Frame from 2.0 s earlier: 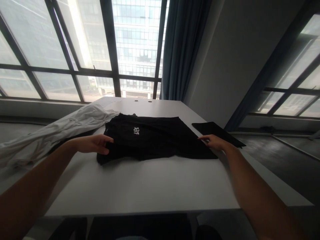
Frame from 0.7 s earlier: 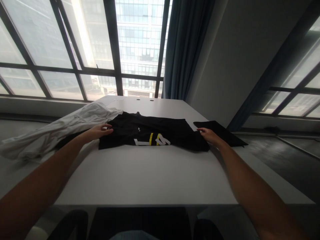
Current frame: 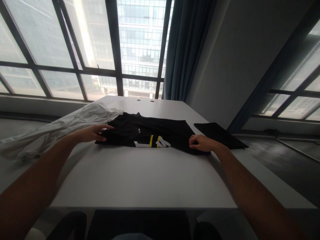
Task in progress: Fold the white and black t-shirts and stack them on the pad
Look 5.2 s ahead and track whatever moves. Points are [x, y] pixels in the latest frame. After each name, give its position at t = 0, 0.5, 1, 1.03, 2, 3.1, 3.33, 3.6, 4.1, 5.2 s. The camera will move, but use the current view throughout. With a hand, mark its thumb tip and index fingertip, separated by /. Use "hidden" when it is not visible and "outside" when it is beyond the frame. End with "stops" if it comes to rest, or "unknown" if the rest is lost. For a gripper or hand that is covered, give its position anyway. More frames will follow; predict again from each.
black t-shirt with white and yellow print: [153, 133] [153, 132] [153, 135] [153, 136] [153, 138] [155, 146] [154, 146] [153, 145] [152, 140] [152, 130]
right hand: [189, 148]/[190, 148] [190, 148]/[192, 148] [198, 148]/[196, 146] [199, 151]/[197, 148] [201, 150]/[203, 150] [191, 140]/[190, 137] [186, 140]/[185, 135] [185, 133]/[185, 130] [173, 126]/[175, 123] [181, 144]/[179, 142]

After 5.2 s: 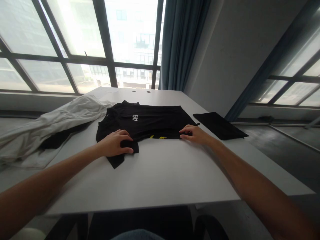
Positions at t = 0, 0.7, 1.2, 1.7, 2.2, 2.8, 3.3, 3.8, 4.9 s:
left hand: [133, 150]/[132, 142] [128, 142]/[127, 144] [125, 142]/[128, 142] [126, 145]/[128, 146] [126, 148]/[128, 150] [127, 149]/[128, 150] [127, 149]/[128, 150] [128, 150]/[128, 151] [104, 156]/[115, 143]
right hand: [180, 135]/[178, 134] [175, 138]/[174, 138] [173, 138]/[173, 140] [175, 140]/[175, 142] [192, 140]/[192, 140] [195, 142]/[196, 140] [202, 142]/[204, 142] [198, 131]/[198, 127] [212, 141]/[203, 136]

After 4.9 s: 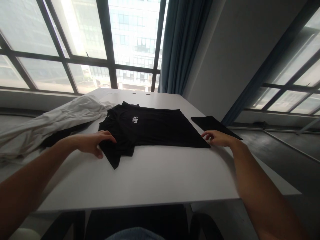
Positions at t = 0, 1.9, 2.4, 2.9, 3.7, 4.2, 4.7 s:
left hand: [104, 156]/[115, 144] [107, 136]/[109, 129] [110, 138]/[110, 131] [113, 137]/[113, 129] [130, 129]/[130, 125] [125, 121]/[124, 121] [128, 123]/[129, 120]
right hand: [208, 145]/[200, 139] [197, 130]/[195, 126] [196, 132]/[194, 126] [196, 131]/[195, 127] [194, 124]/[192, 123] [197, 122]/[196, 124] [194, 126]/[190, 121]

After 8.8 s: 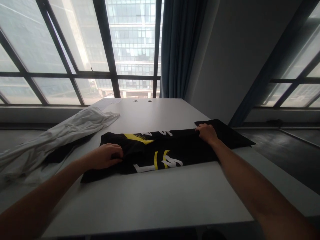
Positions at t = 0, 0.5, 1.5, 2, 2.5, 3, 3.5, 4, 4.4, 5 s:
black t-shirt with white and yellow print: [155, 150] [155, 150] [154, 150] [169, 142] [171, 144] [166, 143] [165, 142] [166, 139] [165, 136] [150, 157]
left hand: [120, 160]/[119, 161] [122, 141]/[125, 140] [115, 169]/[123, 157] [127, 136]/[133, 135] [136, 128]/[139, 128] [126, 138]/[132, 139] [125, 127]/[131, 128] [148, 129]/[149, 125] [168, 152]/[171, 154] [123, 196]/[131, 185]
right hand: [200, 132]/[196, 132] [198, 128]/[195, 126] [193, 131]/[193, 131] [208, 134]/[208, 134] [215, 150]/[213, 151] [157, 130]/[158, 129] [148, 119]/[150, 119] [173, 129]/[177, 129] [181, 140]/[183, 138] [182, 168]/[169, 164]

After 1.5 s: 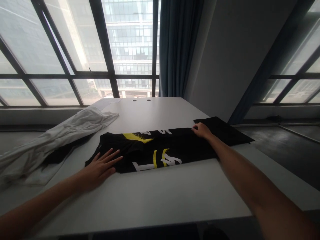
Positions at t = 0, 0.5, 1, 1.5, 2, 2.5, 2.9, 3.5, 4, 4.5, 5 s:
black t-shirt with white and yellow print: [154, 149] [169, 141] [171, 142] [166, 142] [165, 141] [166, 138] [165, 135] [150, 156] [148, 160] [145, 142] [144, 142]
left hand: [115, 169]/[123, 156] [127, 135]/[133, 134] [136, 127]/[139, 127] [126, 137]/[132, 138] [125, 126]/[131, 127] [148, 128]/[149, 124] [168, 151]/[171, 153] [123, 194]/[131, 184] [122, 212]/[134, 210] [128, 129]/[127, 130] [126, 138]/[126, 130]
right hand: [192, 129]/[193, 129] [208, 132]/[208, 132] [215, 148]/[213, 149] [156, 129]/[158, 128] [148, 118]/[149, 118] [173, 127]/[177, 127] [181, 138]/[183, 137] [182, 167]/[169, 162] [180, 179]/[173, 187] [161, 131]/[162, 129] [162, 138]/[157, 129]

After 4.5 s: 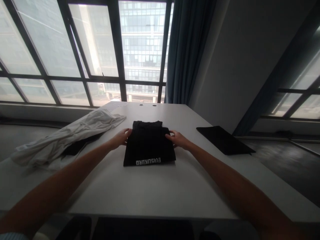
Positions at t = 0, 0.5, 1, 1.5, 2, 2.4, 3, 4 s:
black t-shirt with white and yellow print: [149, 144] [148, 144] [148, 145] [148, 144] [148, 145] [149, 152] stops
left hand: [136, 131]/[134, 132] [133, 139]/[133, 131] [133, 145]/[133, 140] [133, 160]/[135, 151] [133, 161]/[137, 152] [127, 174]/[138, 163] [137, 146]/[134, 144] [145, 161]/[148, 149]
right hand: [165, 135]/[166, 133] [165, 141]/[161, 133] [163, 144]/[165, 141] [166, 155]/[164, 147] [169, 153]/[168, 150] [177, 171]/[178, 164] [165, 146]/[167, 144] [153, 155]/[155, 145]

